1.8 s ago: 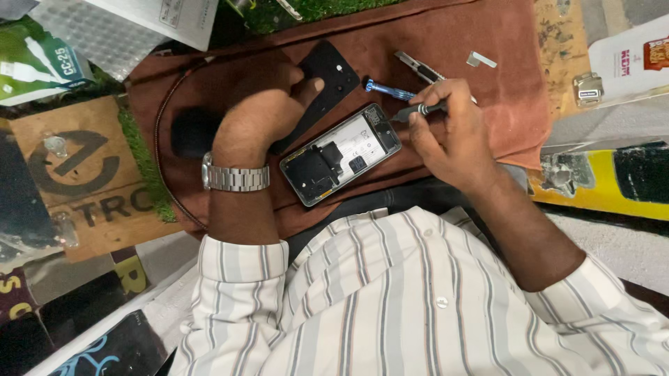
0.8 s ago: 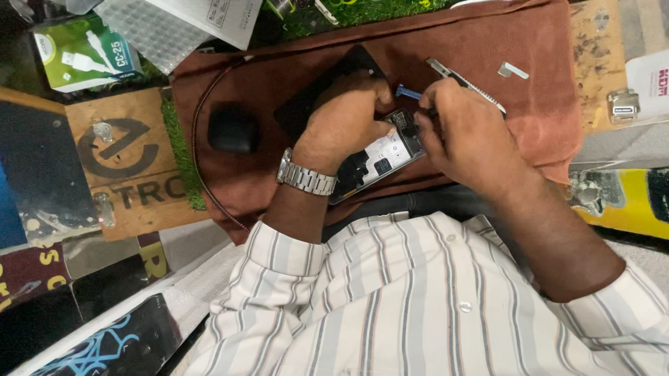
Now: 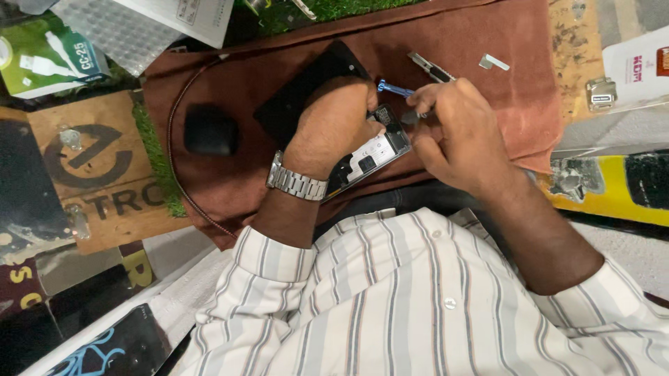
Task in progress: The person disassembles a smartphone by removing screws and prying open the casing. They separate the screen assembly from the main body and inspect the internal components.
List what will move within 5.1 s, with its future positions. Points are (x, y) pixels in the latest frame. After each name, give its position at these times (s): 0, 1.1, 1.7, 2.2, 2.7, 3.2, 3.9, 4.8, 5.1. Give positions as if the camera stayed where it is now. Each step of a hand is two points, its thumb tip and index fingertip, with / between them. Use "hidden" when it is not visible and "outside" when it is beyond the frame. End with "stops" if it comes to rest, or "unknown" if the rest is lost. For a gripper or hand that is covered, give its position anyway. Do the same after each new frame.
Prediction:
grey precision screwdriver: (415, 115) (444, 103) (424, 109) (412, 103) (409, 109) (416, 108) (423, 108) (423, 107) (417, 111)
left hand: (380, 131)/(369, 109) (343, 99)/(337, 86) (332, 99)/(312, 93) (380, 133)/(380, 114) (381, 133)/(380, 118) (368, 111)/(366, 89) (360, 94)/(361, 77) (323, 102)/(318, 91) (326, 106)/(321, 87)
right hand: (422, 132)/(424, 108) (446, 103)/(465, 94) (413, 113)/(429, 107) (398, 105)/(409, 93) (420, 129)/(414, 100) (421, 127)/(420, 99) (412, 116)/(431, 102) (418, 111)/(439, 95) (406, 119)/(419, 104)

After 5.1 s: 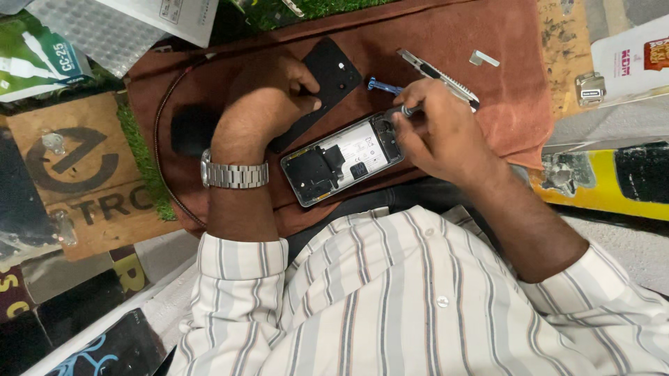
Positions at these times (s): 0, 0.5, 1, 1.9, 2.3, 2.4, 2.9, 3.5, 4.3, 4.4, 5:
grey precision screwdriver: (409, 109) (387, 105) (387, 112) (396, 105) (393, 108) (395, 107) (403, 101) (386, 113) (420, 92) (442, 76) (468, 59)
left hand: (317, 104)/(312, 86) (366, 130)/(370, 109) (368, 132)/(371, 105) (368, 134)/(370, 107) (371, 127)/(363, 115) (364, 112)/(357, 101) (317, 87)/(309, 87) (352, 113)/(351, 99) (369, 121)/(369, 111) (349, 106)/(350, 98) (347, 117)/(348, 106)
right hand: (397, 117)/(411, 102) (383, 116)/(384, 97) (410, 132)/(392, 107) (391, 118)/(399, 97) (390, 125)/(395, 99) (387, 112)/(403, 96) (391, 108)/(403, 89) (406, 137)/(390, 106) (429, 108)/(442, 83) (450, 86)/(470, 72) (466, 65)/(487, 65)

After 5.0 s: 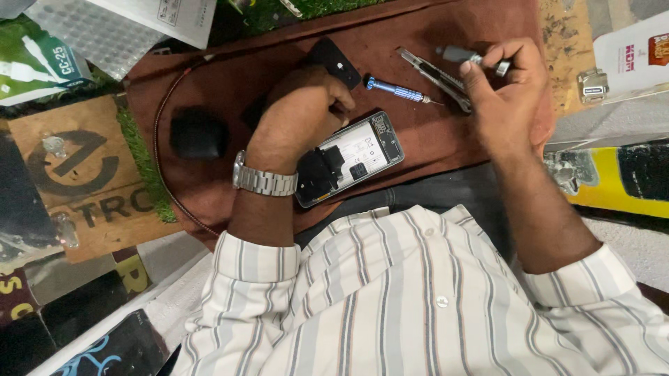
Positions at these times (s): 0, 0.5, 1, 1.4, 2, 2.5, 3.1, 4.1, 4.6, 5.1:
smartphone with its back removed: (344, 158) (344, 158) (344, 158) (346, 154) (335, 104) (376, 75) (347, 77) (432, 98) (441, 134) (413, 123)
small SIM card tray: (483, 56) (483, 56) (483, 56) (483, 56) (479, 57) (476, 57) (459, 91) (493, 116) (494, 97) (496, 79)
left hand: (347, 117)/(348, 106) (317, 87)/(313, 82) (378, 155)/(368, 123) (374, 172)/(384, 115) (348, 124)/(346, 108) (349, 33)/(375, 52) (317, 42)/(360, 50) (382, 44)/(394, 64) (450, 114)/(461, 82) (395, 82)/(416, 78)
right hand: (467, 63)/(488, 63) (478, 81)/(488, 75) (467, 92)/(477, 85) (473, 90)/(481, 80) (478, 68)/(490, 69) (477, 70)/(487, 64) (455, 102)/(462, 78) (456, 131)/(471, 113) (534, 71)/(509, 61) (462, 94)/(465, 77)

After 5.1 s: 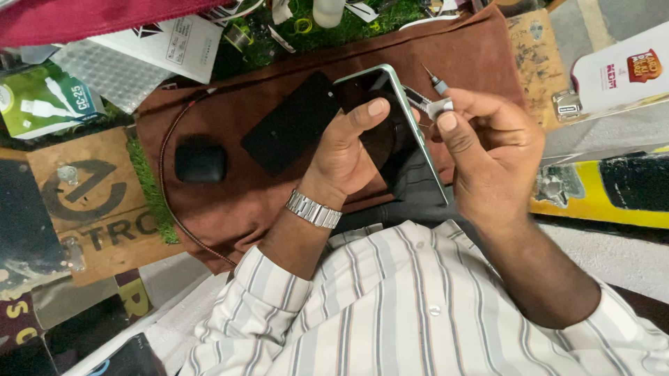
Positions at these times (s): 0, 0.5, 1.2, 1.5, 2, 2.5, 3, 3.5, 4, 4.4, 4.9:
smartphone with its back removed: (393, 143) (390, 109) (378, 105) (380, 102) (429, 163) (412, 129) (414, 132) (417, 133) (418, 132) (417, 131) (422, 143)
small SIM card tray: (440, 108) (450, 110) hidden hidden hidden (463, 128) (448, 137) (449, 140) (449, 140) (452, 144) (455, 148)
left hand: (382, 106)/(401, 102) (322, 75)/(381, 55) (303, 75)/(347, 56) (305, 72)/(344, 53) (450, 205)/(469, 91) (450, 169)/(407, 99) (447, 168)/(407, 105) (446, 163)/(417, 106) (449, 164)/(419, 105) (446, 159)/(416, 106) (456, 181)/(424, 117)
right hand: (443, 116)/(445, 101) (457, 109)/(453, 93) (431, 128)/(415, 121) (417, 145)/(405, 154) (440, 161)/(444, 162) (464, 131)/(472, 117) (457, 144)/(463, 137) (456, 146)/(463, 138) (456, 144)/(463, 136) (447, 143)/(454, 143) (462, 149)/(465, 140)

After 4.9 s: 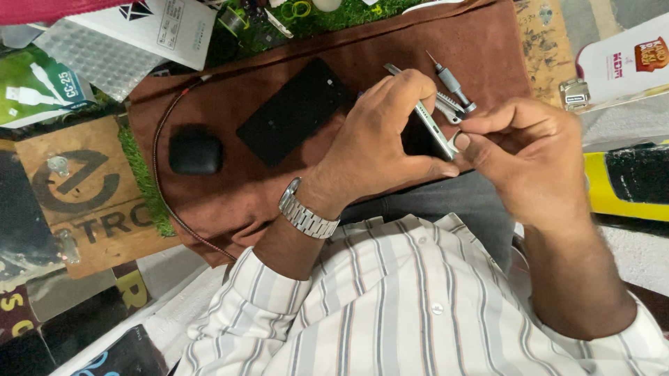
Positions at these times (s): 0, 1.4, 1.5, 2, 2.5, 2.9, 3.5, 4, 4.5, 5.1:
smartphone with its back removed: (424, 134) (335, 141) (330, 140) (334, 145) (310, 130) (275, 123) (312, 125) (390, 120) stops
small SIM card tray: (458, 139) (403, 143) (396, 141) (391, 136) (387, 131) (380, 127) (384, 125) (409, 121) (443, 115) (440, 112)
left hand: (459, 174)/(427, 107) (383, 159)/(385, 94) (372, 161)/(372, 102) (368, 169)/(372, 108) (347, 156)/(340, 93) (313, 137)/(287, 81) (355, 136)/(328, 69) (414, 120)/(392, 93) (410, 128)/(408, 110) (416, 127)/(412, 110)
right hand: (465, 141)/(469, 131) (407, 143)/(409, 141) (404, 143)/(399, 140) (404, 147)/(394, 148) (392, 131)/(394, 132) (386, 129)/(389, 132) (380, 128)/(373, 120) (431, 117)/(430, 94) (452, 121)/(451, 110) (444, 120)/(447, 108)

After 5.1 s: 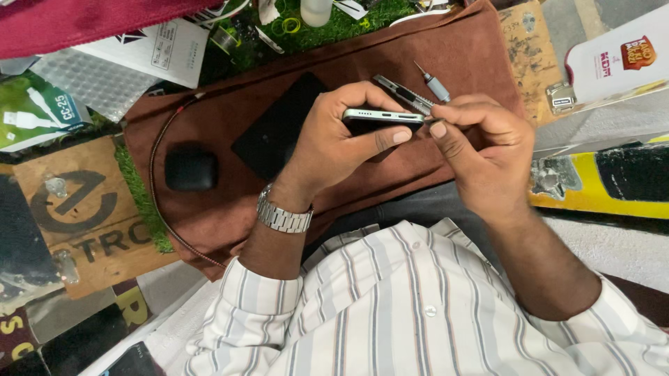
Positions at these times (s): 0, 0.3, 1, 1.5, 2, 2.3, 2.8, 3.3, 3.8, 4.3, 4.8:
smartphone with its back removed: (382, 125) (386, 124) (389, 123) (387, 119) (387, 118) (392, 119) (359, 127) (364, 130) (366, 131) stops
small SIM card tray: (431, 120) (434, 120) (435, 119) hidden hidden hidden (426, 106) (406, 103) (406, 103) (408, 106) (411, 110)
left hand: (408, 136)/(403, 120) (413, 135)/(406, 120) (414, 132)/(406, 120) (413, 127)/(405, 115) (413, 129)/(408, 115) (416, 130)/(410, 114) (374, 106)/(368, 98) (375, 112)/(370, 103) (380, 114)/(374, 105) (378, 114)/(375, 106) (384, 119)/(379, 112)
right hand: (435, 127)/(437, 116) (437, 122)/(439, 117) (437, 117)/(448, 119) (441, 120)/(442, 123) (435, 125)/(429, 123) (444, 119)/(444, 121) (431, 114)/(439, 104) (410, 109)/(411, 107) (409, 112)/(416, 107) (411, 115)/(419, 111) (415, 117)/(424, 114)

